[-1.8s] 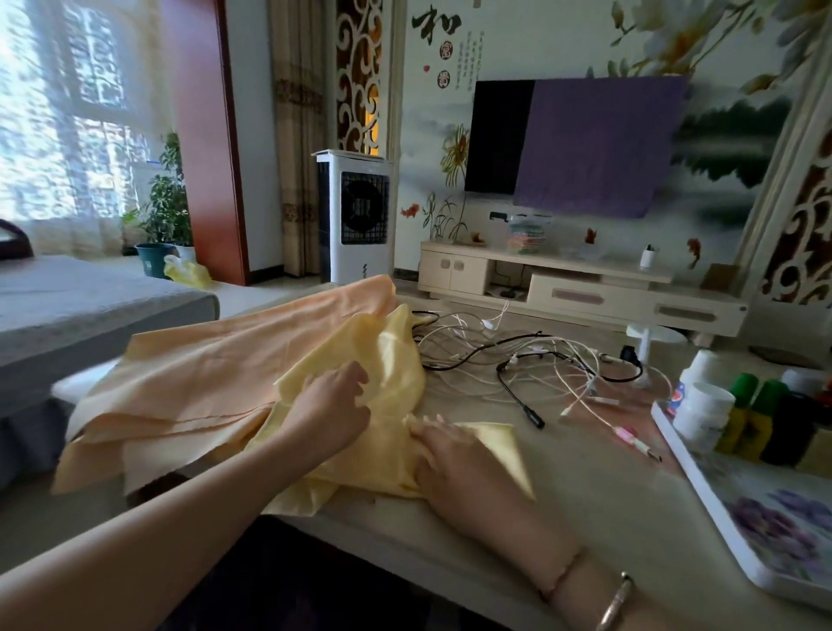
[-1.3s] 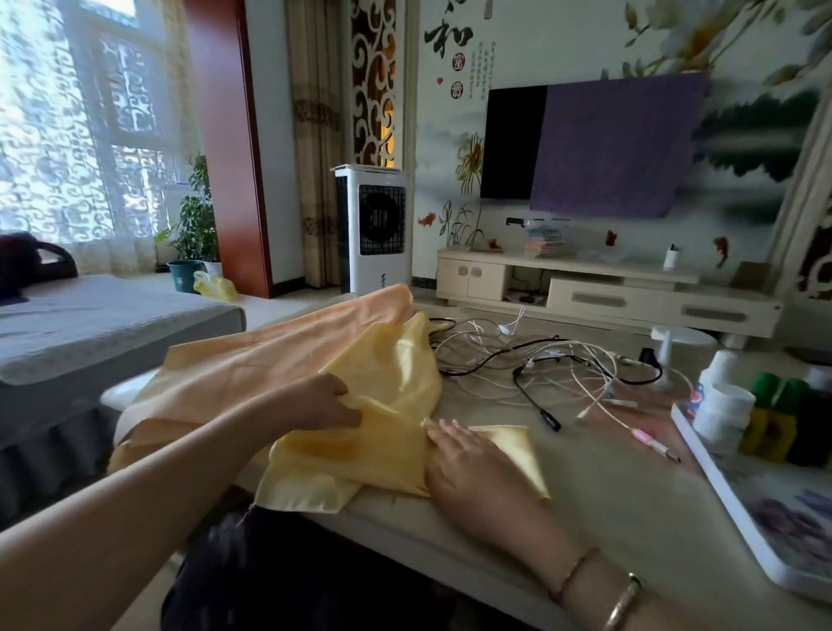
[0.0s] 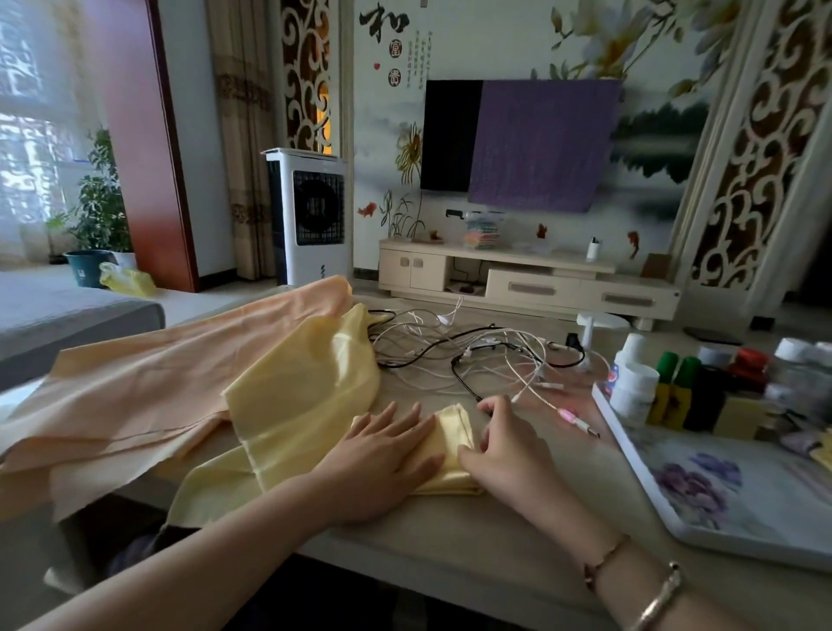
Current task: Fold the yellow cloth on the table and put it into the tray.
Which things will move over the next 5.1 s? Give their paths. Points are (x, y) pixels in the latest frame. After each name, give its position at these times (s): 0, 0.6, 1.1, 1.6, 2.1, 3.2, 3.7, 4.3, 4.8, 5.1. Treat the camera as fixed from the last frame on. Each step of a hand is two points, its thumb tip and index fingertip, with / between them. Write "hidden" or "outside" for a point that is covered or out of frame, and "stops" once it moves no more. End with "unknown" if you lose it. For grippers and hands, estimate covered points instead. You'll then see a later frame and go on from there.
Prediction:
yellow satin cloth: (442, 451) (466, 434) (729, 400) outside outside hidden hidden outside stops
yellow satin cloth: (289, 406) (289, 406) (289, 406) hidden hidden (316, 381) (428, 404) (446, 397) (467, 390) (477, 356)
left hand: (440, 457)/(438, 408) (471, 398)/(461, 366) (637, 335)/(692, 416) outside outside (321, 397)/(320, 412) (405, 415)/(440, 380) (441, 393)/(439, 406) (430, 282)/(440, 307) (441, 114)/(457, 140)
right hand: (455, 440)/(478, 407) (490, 398)/(487, 395) (751, 352)/(761, 343) outside outside (343, 410)/(337, 401) (446, 415)/(446, 371) (497, 414)/(490, 411) (570, 350)/(559, 367) (621, 223)/(615, 229)

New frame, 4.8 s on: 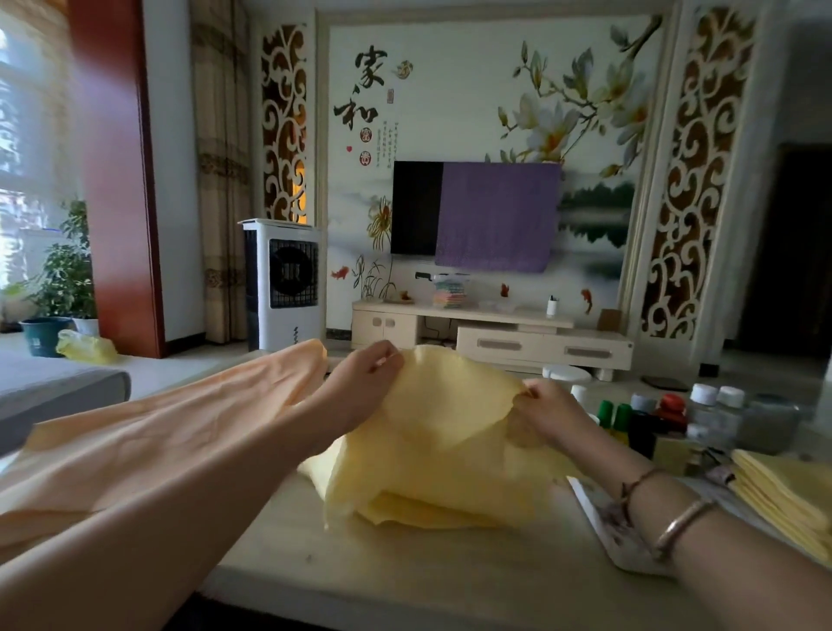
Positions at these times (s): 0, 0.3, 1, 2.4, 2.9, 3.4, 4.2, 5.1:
yellow satin cloth: (435, 442) (444, 417) (411, 507) (398, 478) (396, 467) (419, 499) (381, 502) (394, 501)
left hand: (399, 349)/(407, 369) (401, 234)/(414, 248) (316, 432)/(309, 424) (434, 534)/(433, 484) (426, 550)/(446, 511) (311, 482)/(310, 499) (281, 435)/(290, 441) (374, 564)/(377, 529)
right hand: (519, 401)/(511, 416) (540, 302)/(536, 306) (523, 410)/(510, 418) (474, 602)/(465, 542) (503, 490)/(511, 500) (525, 478)/(524, 486) (475, 433)/(478, 439) (457, 571)/(453, 527)

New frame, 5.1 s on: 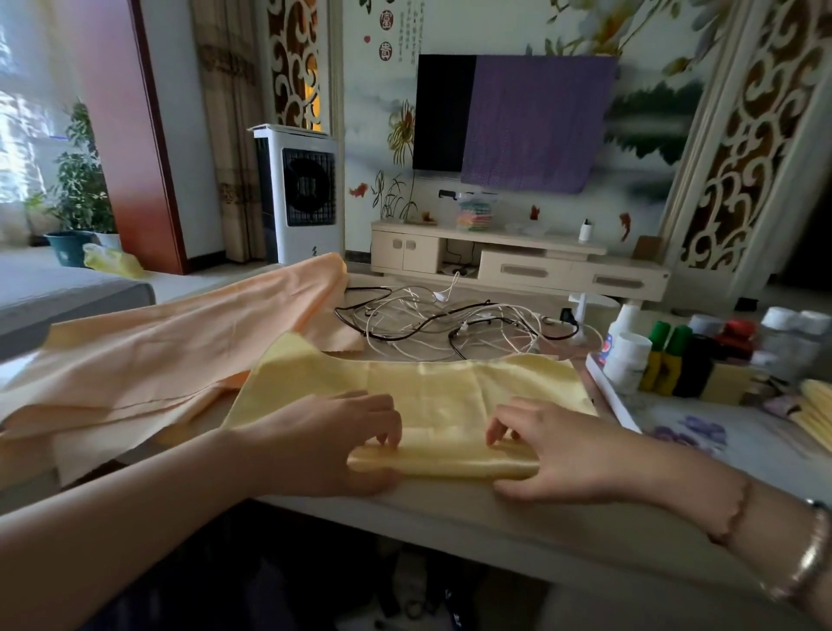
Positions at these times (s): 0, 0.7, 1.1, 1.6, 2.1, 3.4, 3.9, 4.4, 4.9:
yellow satin cloth: (429, 414) (416, 434) (416, 412) (411, 414) (438, 405) (423, 425) (406, 424) (453, 415) (506, 430)
left hand: (403, 474)/(405, 440) (314, 409)/(315, 404) (317, 385)/(319, 377) (472, 412)/(473, 398) (497, 451)/(483, 398) (426, 399)/(425, 387) (354, 399)/(331, 377) (435, 350)/(430, 353) (478, 373)/(487, 372)
right hand: (490, 486)/(486, 443) (541, 420)/(549, 425) (528, 387)/(531, 389) (523, 403)/(539, 399) (538, 374)/(531, 376) (439, 416)/(424, 390) (422, 433)/(419, 386) (444, 430)/(427, 387) (511, 401)/(524, 378)

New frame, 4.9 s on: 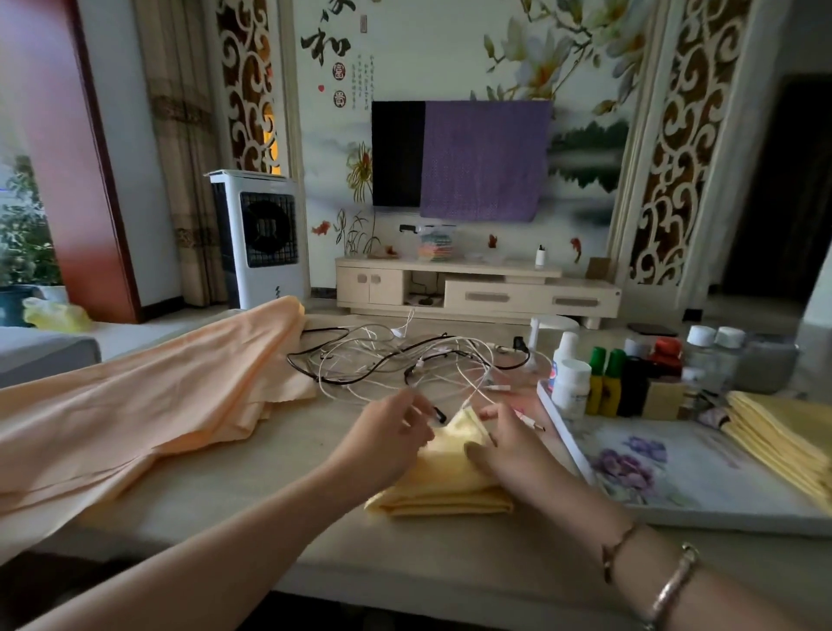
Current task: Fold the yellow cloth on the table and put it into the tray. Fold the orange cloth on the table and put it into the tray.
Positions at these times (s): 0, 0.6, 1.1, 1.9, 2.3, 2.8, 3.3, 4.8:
yellow satin cloth: (445, 475) (461, 473) (539, 406) (827, 429) (794, 425) (763, 408) stops
pale orange cloth: (143, 397) (143, 397) (143, 397) (143, 397) (143, 397) (143, 397) (125, 403) (116, 419)
left hand: (424, 415)/(432, 413) (460, 480)/(468, 442) (529, 432)/(549, 387) (787, 406)/(768, 398) (783, 408)/(755, 417) (646, 387)/(658, 385) (263, 411)/(273, 401) (209, 389)/(230, 385)
right hand: (459, 440)/(472, 415) (478, 462)/(494, 420) (537, 385)/(531, 386) outside (797, 410)/(776, 405) (707, 374)/(681, 348) (345, 406)/(333, 390) (303, 382)/(277, 383)

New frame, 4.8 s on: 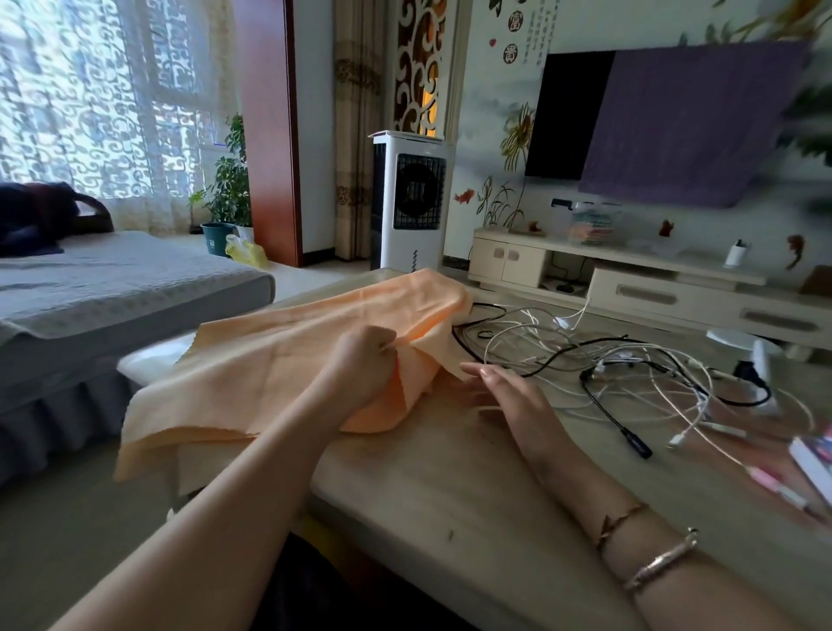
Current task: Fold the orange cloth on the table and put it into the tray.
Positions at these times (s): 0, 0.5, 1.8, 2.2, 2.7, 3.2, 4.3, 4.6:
pale orange cloth: (306, 364) (349, 375) (605, 427) (618, 422) (703, 460) (668, 625) (594, 452) (630, 462)
left hand: (384, 351)/(402, 351) (469, 311)/(463, 367) (521, 433)/(552, 431) (501, 457)/(516, 413) (459, 342)/(466, 370) (463, 432)/(447, 432) (491, 358)/(482, 347) (543, 393)/(548, 370)
right hand: (484, 368)/(456, 362) (496, 341)/(444, 370) (560, 556)/(580, 464) (675, 456)/(655, 440) outside/(808, 477) (814, 543)/(806, 564) (738, 409)/(736, 399) (690, 424)/(690, 405)

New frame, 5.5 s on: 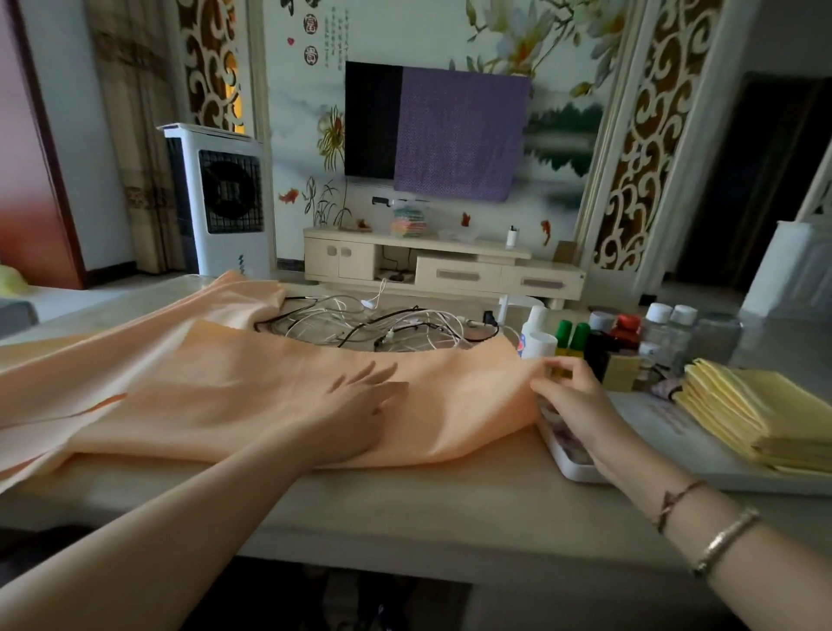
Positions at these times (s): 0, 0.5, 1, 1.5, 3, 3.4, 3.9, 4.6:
pale orange cloth: (318, 397) (327, 399) (353, 404) (338, 405) (316, 438) (318, 430) (285, 433) (243, 441)
left hand: (378, 410)/(413, 379) (425, 420)/(418, 377) (343, 467)/(349, 424) (216, 393)/(247, 404) (398, 451)/(396, 403) (404, 468)/(398, 400) (350, 410)/(375, 403) (298, 390)/(278, 386)
right hand: (531, 378)/(540, 361) (534, 388)/(542, 352) (427, 458)/(409, 431) (441, 384)/(441, 393) (430, 403)/(462, 401) (442, 365)/(441, 378) (357, 357)/(357, 373) (322, 407)/(299, 389)

